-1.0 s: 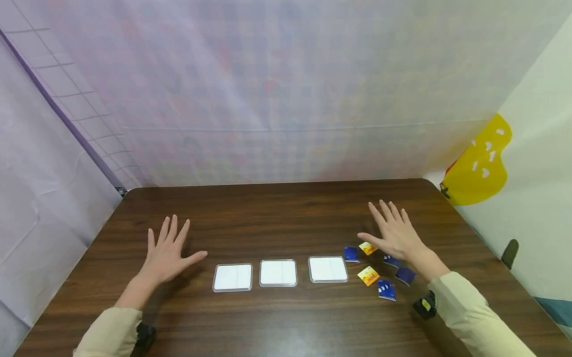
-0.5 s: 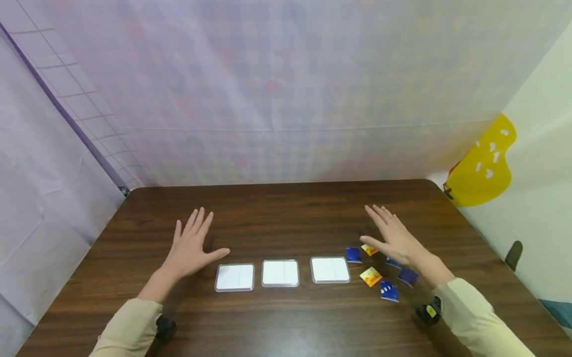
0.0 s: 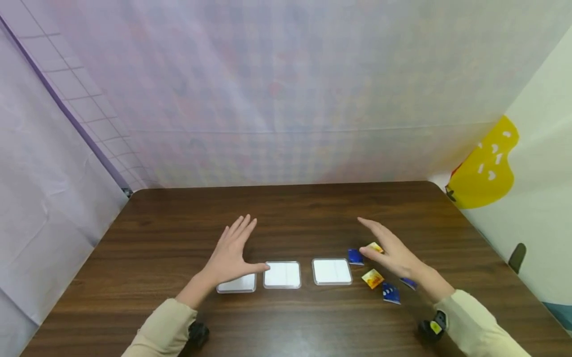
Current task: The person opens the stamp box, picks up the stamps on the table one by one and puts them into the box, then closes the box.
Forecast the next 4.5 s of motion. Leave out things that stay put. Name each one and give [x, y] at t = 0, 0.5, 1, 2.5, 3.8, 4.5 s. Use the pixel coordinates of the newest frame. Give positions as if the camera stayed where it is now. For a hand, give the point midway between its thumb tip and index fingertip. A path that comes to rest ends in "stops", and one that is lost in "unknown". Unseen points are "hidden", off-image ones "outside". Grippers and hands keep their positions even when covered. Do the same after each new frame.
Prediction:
clear plastic box lid: [332, 271] [332, 271] [332, 271] [331, 272] [334, 255] [328, 242]
left hand: [271, 240] [299, 256] [318, 265] [323, 272] stops
right hand: [366, 232] [355, 247] [348, 265] [348, 271] [351, 253] [343, 240]

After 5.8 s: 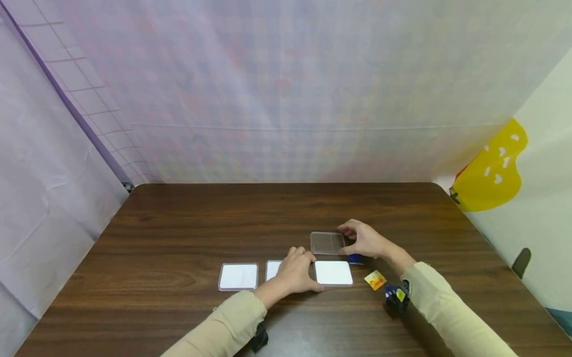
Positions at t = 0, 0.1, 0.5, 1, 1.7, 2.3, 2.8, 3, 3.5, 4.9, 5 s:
clear plastic box lid: [282, 273] [282, 273] [282, 273] [282, 273] [285, 275] [284, 273] [288, 261] [289, 248] [286, 242] stops
left hand: [326, 272] [326, 272] [320, 268] [290, 267] [278, 273] [279, 273] [280, 274] [280, 274] [280, 274] [268, 264] [262, 262]
right hand: [344, 239] [345, 238] [339, 240] [316, 257] [304, 274] [303, 274] [308, 260] [308, 250] [304, 241] [298, 242] [298, 242]

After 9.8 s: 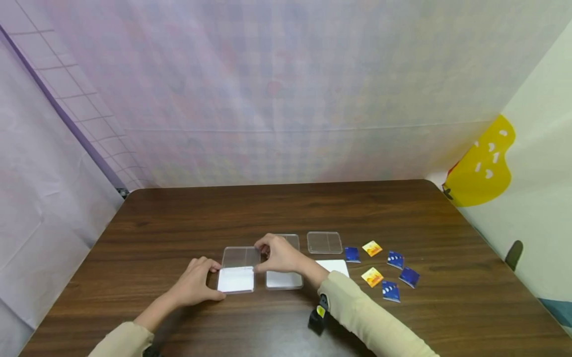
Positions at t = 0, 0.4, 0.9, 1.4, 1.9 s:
clear plastic box lid: [240, 260] [239, 252] stops
right hand: [264, 257] [261, 249] [260, 244] stops

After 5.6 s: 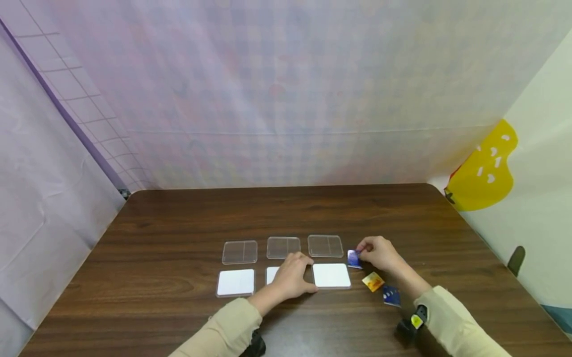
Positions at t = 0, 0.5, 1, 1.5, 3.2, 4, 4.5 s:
dark blue stamp: [355, 259] [357, 256] [355, 259] [351, 262] [323, 273] stops
right hand: [364, 252] [366, 248] [365, 250] [360, 253] [335, 265] [334, 265] [339, 261]

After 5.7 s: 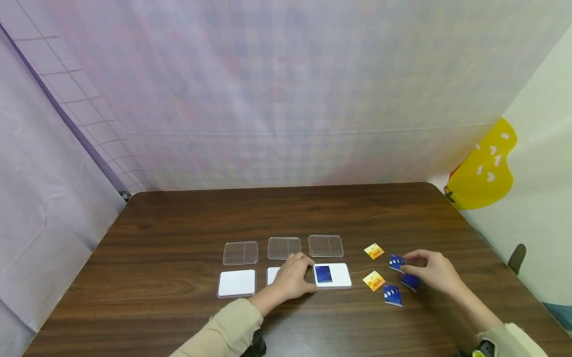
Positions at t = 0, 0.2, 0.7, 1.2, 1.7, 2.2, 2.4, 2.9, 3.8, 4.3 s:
dark blue stamp: [411, 282] [411, 282] [411, 281] [412, 281] [414, 283] [404, 275] [396, 272] [371, 267] [343, 272] [340, 272]
right hand: [407, 262] [414, 267] [418, 276] [423, 274] [422, 273] [411, 263] [405, 261] [380, 256] [352, 262] [347, 262]

